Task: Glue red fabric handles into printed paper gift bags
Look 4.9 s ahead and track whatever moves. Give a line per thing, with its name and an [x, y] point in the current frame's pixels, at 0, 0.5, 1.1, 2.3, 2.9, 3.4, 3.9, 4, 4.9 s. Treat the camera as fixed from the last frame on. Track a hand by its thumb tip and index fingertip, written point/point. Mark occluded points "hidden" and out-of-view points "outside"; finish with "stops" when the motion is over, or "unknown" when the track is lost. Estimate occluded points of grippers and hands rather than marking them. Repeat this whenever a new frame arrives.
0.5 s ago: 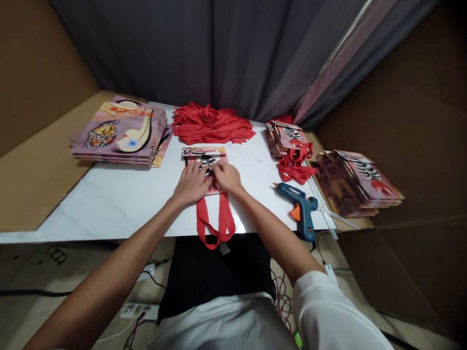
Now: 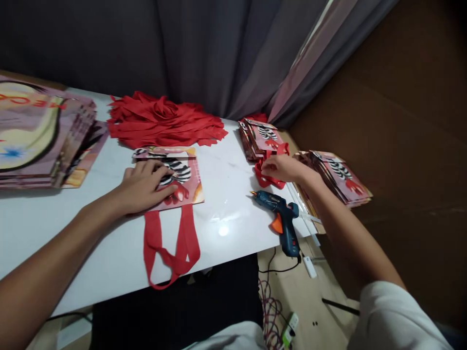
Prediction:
left hand: [173, 183]/[170, 175] [241, 169]/[242, 170] [257, 168]/[258, 169] [252, 168]/[249, 170] [255, 166]/[257, 169] [254, 169]/[254, 171] [255, 168]/[254, 171] [255, 168]/[255, 170] [256, 171]/[257, 167]
right hand: [264, 171]/[263, 174] [260, 169]/[264, 174] [256, 166]/[259, 173] [261, 165]/[263, 171] [259, 166]/[261, 172] [258, 167]/[261, 173] [260, 166]/[263, 170] [260, 167]/[264, 171] [254, 166]/[259, 165]

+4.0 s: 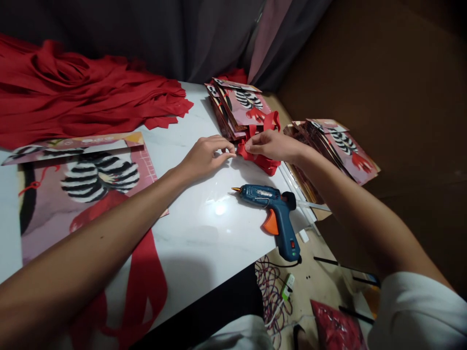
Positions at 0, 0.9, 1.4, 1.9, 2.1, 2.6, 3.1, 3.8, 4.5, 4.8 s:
left hand: [235, 154]/[235, 157] [237, 158]/[238, 153] [235, 153]/[236, 154] [232, 150]/[238, 144] [237, 158]/[244, 154] [239, 159]/[241, 153] [237, 156]/[240, 156] [225, 139]/[224, 142] [236, 157]/[235, 158] [230, 151]/[230, 153]
right hand: [242, 152]/[247, 156] [233, 151]/[240, 149] [230, 156]/[239, 155] [236, 154]/[246, 158] [236, 156]/[245, 159] [239, 155]/[243, 159] [234, 153]/[243, 158] [233, 151]/[240, 154] stops

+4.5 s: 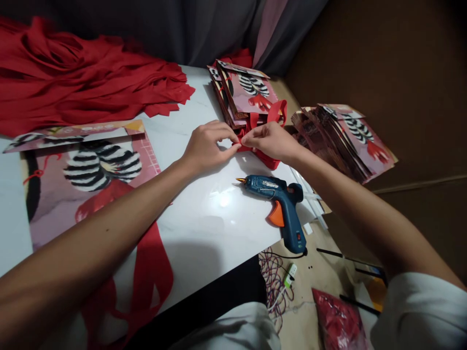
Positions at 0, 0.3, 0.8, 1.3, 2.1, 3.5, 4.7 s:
left hand: [240, 145]/[239, 147] [234, 139]/[234, 142] [239, 144]/[236, 143] [235, 141]/[231, 144] [231, 137]/[232, 139] [231, 128]/[221, 140] [232, 137]/[234, 143]
right hand: [240, 143]/[245, 146] [237, 142]/[245, 145] [238, 142]/[243, 141] [233, 143]/[242, 145] [237, 140]/[237, 140] [235, 142]/[243, 146] [242, 143]/[247, 148]

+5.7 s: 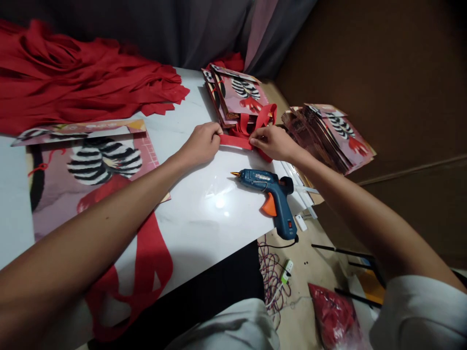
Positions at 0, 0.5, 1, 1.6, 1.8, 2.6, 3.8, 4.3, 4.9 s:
stack of gift bags with red handles: [237, 98] [237, 96] [233, 92] [235, 88] [233, 87] [233, 81] [237, 86] [239, 88] [231, 82]
left hand: [215, 139]/[221, 141] [202, 125]/[210, 114] [204, 129]/[211, 119] [208, 130]/[215, 125] [207, 130]/[215, 124] [213, 137]/[222, 128] [217, 139]/[223, 139] [216, 138]/[221, 129] [215, 137]/[220, 124]
right hand: [249, 141]/[250, 145] [216, 131]/[224, 90] [218, 125]/[219, 101] [224, 134]/[213, 96] [227, 130]/[218, 110] [231, 123]/[227, 95] [225, 111]/[226, 111] [258, 81]/[273, 73] [243, 86]/[248, 73]

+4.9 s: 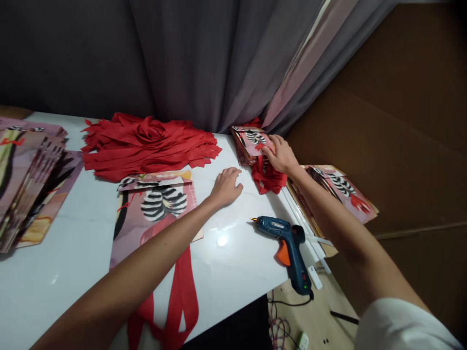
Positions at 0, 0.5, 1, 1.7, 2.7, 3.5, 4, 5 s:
printed paper gift bag with red handles: [156, 214] [156, 214] [156, 214] [166, 231] [171, 230] [165, 329] hidden outside
blue glue gun with orange trigger: [290, 236] [291, 238] [300, 232] [303, 244] stops
left hand: [238, 184]/[243, 173] [246, 160]/[251, 155] [218, 217]/[214, 198] [162, 292]/[161, 254] [153, 256]/[152, 254] unknown
right hand: [263, 149]/[266, 140] [287, 242]/[295, 243] [298, 256]/[304, 239] [249, 285]/[252, 251] [168, 240]/[170, 240] outside/[213, 343] unknown

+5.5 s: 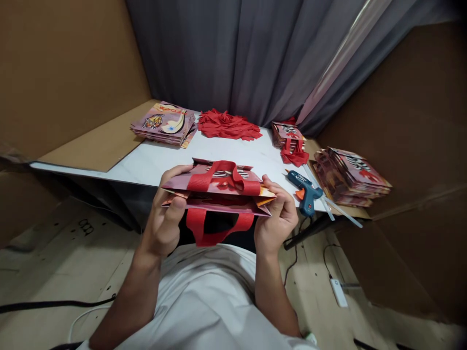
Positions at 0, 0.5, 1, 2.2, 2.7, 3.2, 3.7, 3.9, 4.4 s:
printed paper gift bag with red handles: [221, 188] [234, 231] [235, 248] [242, 238] [257, 120] [260, 115] [287, 129] [288, 127] [298, 106]
right hand: [281, 194]/[263, 189] [296, 191]/[280, 194] [244, 210]/[238, 188] [257, 213]/[257, 201] [286, 148]/[277, 136] [282, 126]/[283, 129] [300, 133]/[302, 135] [304, 129]/[305, 132] [316, 115]/[314, 118]

